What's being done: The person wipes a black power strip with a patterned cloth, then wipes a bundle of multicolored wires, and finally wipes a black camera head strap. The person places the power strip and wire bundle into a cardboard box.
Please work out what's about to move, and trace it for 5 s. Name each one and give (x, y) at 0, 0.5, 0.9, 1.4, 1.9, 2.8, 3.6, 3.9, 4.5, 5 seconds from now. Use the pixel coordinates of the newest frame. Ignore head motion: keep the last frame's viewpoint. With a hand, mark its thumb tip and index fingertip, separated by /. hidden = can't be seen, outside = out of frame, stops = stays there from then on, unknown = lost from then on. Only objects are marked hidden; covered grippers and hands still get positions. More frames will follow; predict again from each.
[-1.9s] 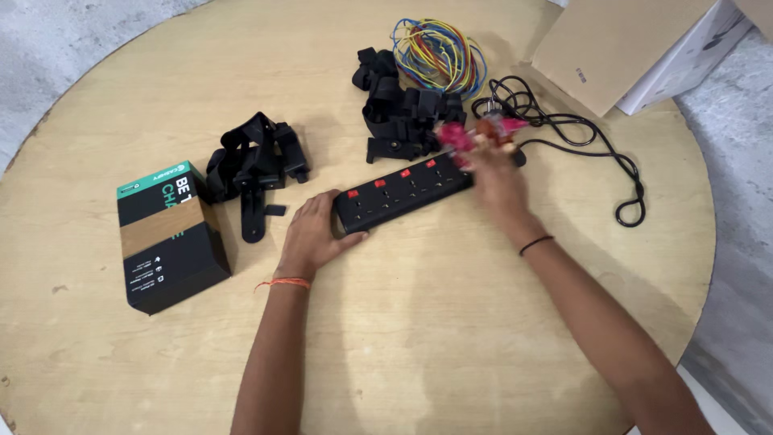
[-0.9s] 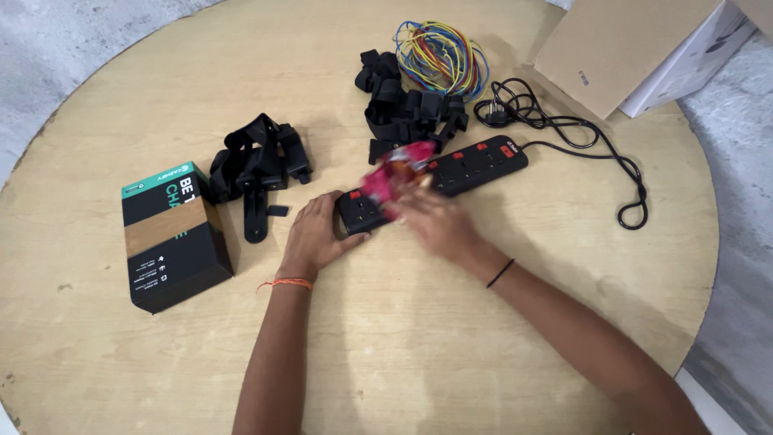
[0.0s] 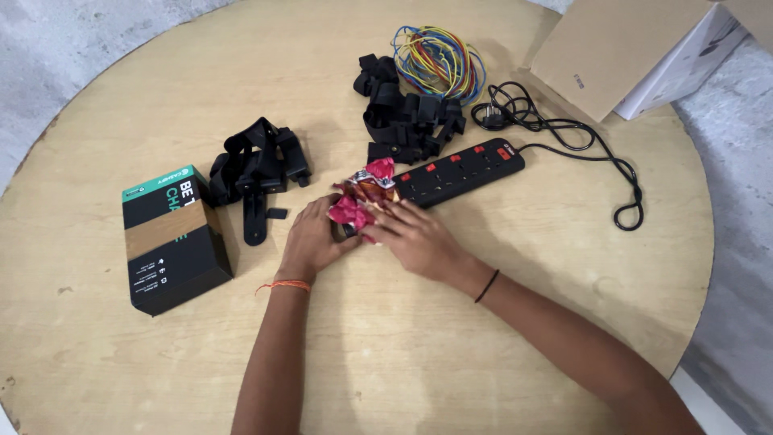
pink patterned cloth: (365, 197) (443, 155) (362, 176) (382, 196) (362, 180) (377, 191) (384, 204) (461, 123) (421, 155) (378, 203)
right hand: (392, 237)/(373, 225) (440, 198)/(428, 178) (347, 219)/(343, 185) (392, 233)/(384, 210) (369, 209)/(358, 188) (407, 217)/(381, 208) (418, 212)/(393, 205) (489, 143)/(465, 129) (456, 175)/(430, 164) (419, 215)/(397, 207)

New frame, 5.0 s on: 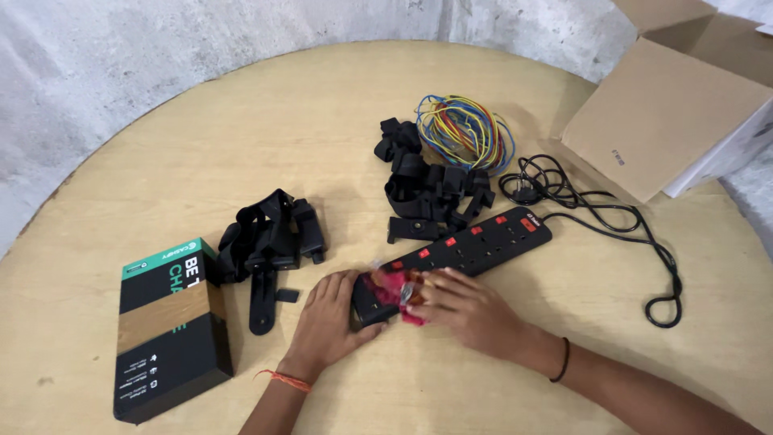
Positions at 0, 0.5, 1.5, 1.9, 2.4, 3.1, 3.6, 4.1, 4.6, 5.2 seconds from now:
black power strip with cord: (453, 263) (453, 265) (452, 267) (451, 266) (437, 276) (436, 280) (439, 275) (439, 275) stops
pink patterned cloth: (400, 292) (493, 204) (440, 254) (445, 279) (371, 287) (417, 270) (351, 285) (414, 265) (462, 297) (435, 297)
left hand: (385, 326)/(354, 270) (386, 325)/(356, 270) (377, 321)/(354, 264) (430, 336)/(430, 278) (381, 316)/(385, 288) (467, 294)/(462, 252) (401, 289)/(391, 254) (424, 275)/(397, 229) (450, 302)/(455, 262) (447, 294)/(446, 254)
right hand: (446, 309)/(422, 299) (519, 233)/(500, 216) (470, 287)/(447, 264) (483, 250)/(474, 225) (473, 263)/(468, 240) (474, 263)/(471, 242) (473, 260)/(468, 240) (476, 262)/(472, 243) (484, 266)/(469, 239) (479, 261)/(470, 241)

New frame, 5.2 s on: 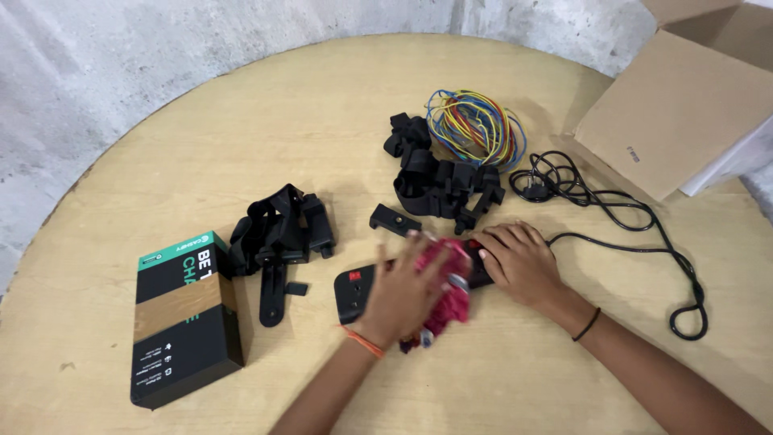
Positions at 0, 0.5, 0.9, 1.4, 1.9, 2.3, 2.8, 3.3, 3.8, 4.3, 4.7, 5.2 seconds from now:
black power strip with cord: (442, 274) (439, 271) (440, 274) (438, 273) (442, 269) (444, 265) (440, 267) (444, 266) (446, 270) (439, 268) (440, 256) (440, 256)
pink patterned cloth: (437, 290) (359, 298) (453, 288) (454, 291) (446, 291) (499, 252) (497, 246) (577, 206) (593, 198) (507, 257) (440, 287) (455, 300)
left hand: (449, 287)/(448, 247) (356, 282)/(364, 252) (448, 291)/(450, 249) (449, 294)/(437, 249) (440, 290)/(411, 240) (444, 295)/(413, 239) (440, 298)/(411, 239) (442, 297)/(412, 242) (439, 290)/(421, 244) (441, 280)/(444, 255) (441, 304)/(443, 254) (444, 285)/(452, 263)
right hand: (482, 254)/(474, 234) (481, 254)/(475, 235) (479, 252)/(472, 228) (463, 280)/(445, 252) (449, 300)/(444, 252) (510, 247)/(498, 225) (470, 272)/(455, 246) (557, 201)/(572, 169) (579, 190)/(590, 175) (498, 260)/(496, 217) (446, 319)/(427, 298) (464, 307)/(454, 289)

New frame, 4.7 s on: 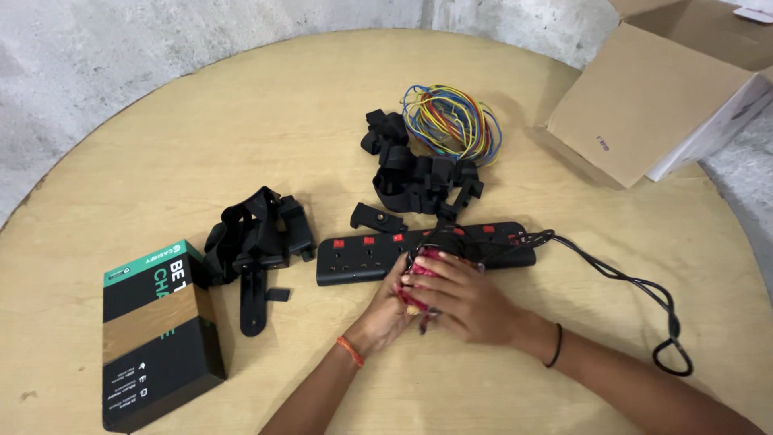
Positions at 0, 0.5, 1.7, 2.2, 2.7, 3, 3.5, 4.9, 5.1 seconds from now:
pink patterned cloth: (425, 284) (441, 296) (456, 267) (427, 286) (428, 286) (439, 274) (433, 283) (464, 238) (468, 230)
left hand: (427, 300)/(427, 251) (429, 282)/(436, 259) (431, 286)/(431, 261) (412, 268)/(423, 253) (410, 261)/(429, 251) (415, 270)/(425, 257) (417, 267)/(420, 252) (381, 254)/(381, 239) (355, 245)/(361, 236)
right hand: (432, 315)/(413, 296) (450, 302)/(439, 285) (462, 284)/(448, 265) (439, 303)/(421, 290) (437, 315)/(425, 303) (446, 294)/(432, 275) (451, 295)/(433, 284) (483, 257)/(459, 236) (490, 251)/(468, 228)

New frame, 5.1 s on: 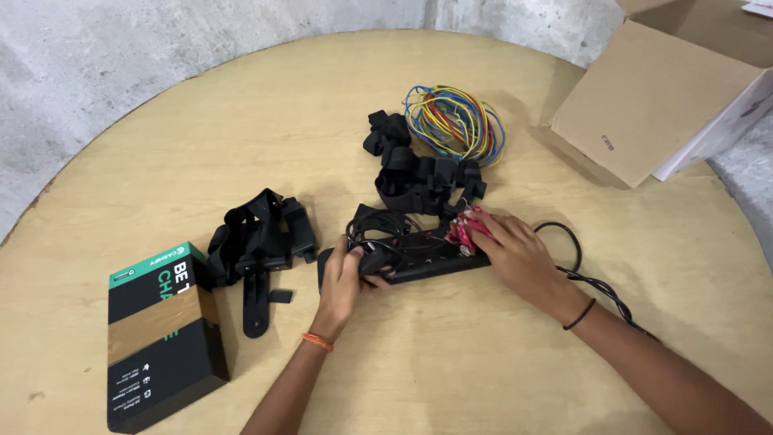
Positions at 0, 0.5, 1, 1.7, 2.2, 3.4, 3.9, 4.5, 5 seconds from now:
black power strip with cord: (426, 254) (429, 255) (426, 253) (434, 254) (405, 279) (414, 275) (429, 284) (491, 332) (494, 338)
pink patterned cloth: (471, 231) (538, 267) (566, 208) (567, 250) stops
left hand: (358, 247)/(365, 237) (354, 246)/(358, 247) (342, 241)/(335, 234) (400, 280)/(385, 246) (510, 377)/(499, 326) (379, 260)/(382, 244) (356, 284)/(360, 270) (438, 301)/(467, 295) (447, 314)/(458, 288)
right hand: (494, 252)/(472, 229) (566, 298)/(549, 270) (579, 222)/(570, 198) (532, 277)/(533, 279) (509, 288)/(486, 274) (404, 333)/(374, 234) (397, 324)/(417, 244) (466, 332)/(465, 309) (481, 335)/(464, 299)

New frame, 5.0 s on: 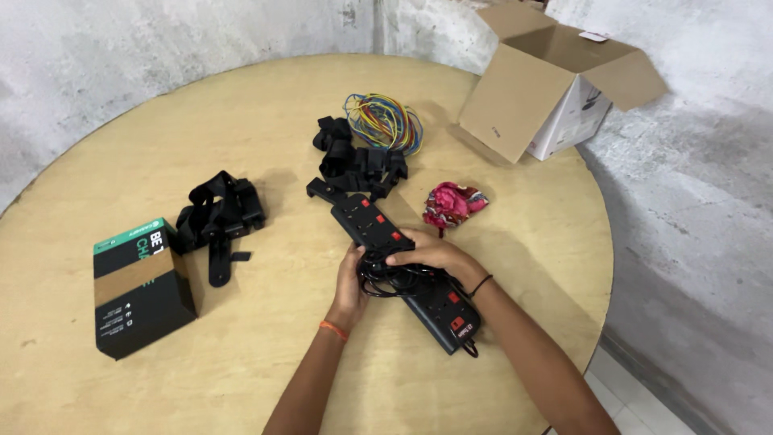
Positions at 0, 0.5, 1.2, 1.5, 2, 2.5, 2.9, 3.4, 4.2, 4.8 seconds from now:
black power strip with cord: (405, 271) (406, 268) (398, 249) (446, 151) outside (554, 4) (546, 32) (540, 32) (547, 34) (547, 34)
bundle of multicolored wires: (383, 124) (383, 124) (383, 124) (383, 124) (383, 124) (383, 124) (383, 124) (383, 124) (375, 115) (370, 101)
left hand: (361, 247)/(373, 232) (360, 246)/(370, 231) (359, 215)/(364, 204) (423, 117)/(409, 105) outside outside (547, 50)/(525, 14) (540, 50)/(525, 22) (392, 157)/(380, 135) (379, 130)/(321, 120)
right hand: (389, 263)/(382, 244) (388, 259)/(382, 241) (381, 237)/(383, 212) (432, 140)/(429, 118) outside (551, 18)/outside (544, 73)/(556, 25) (543, 79)/(555, 38) (391, 120)/(397, 101) (412, 123)/(416, 105)

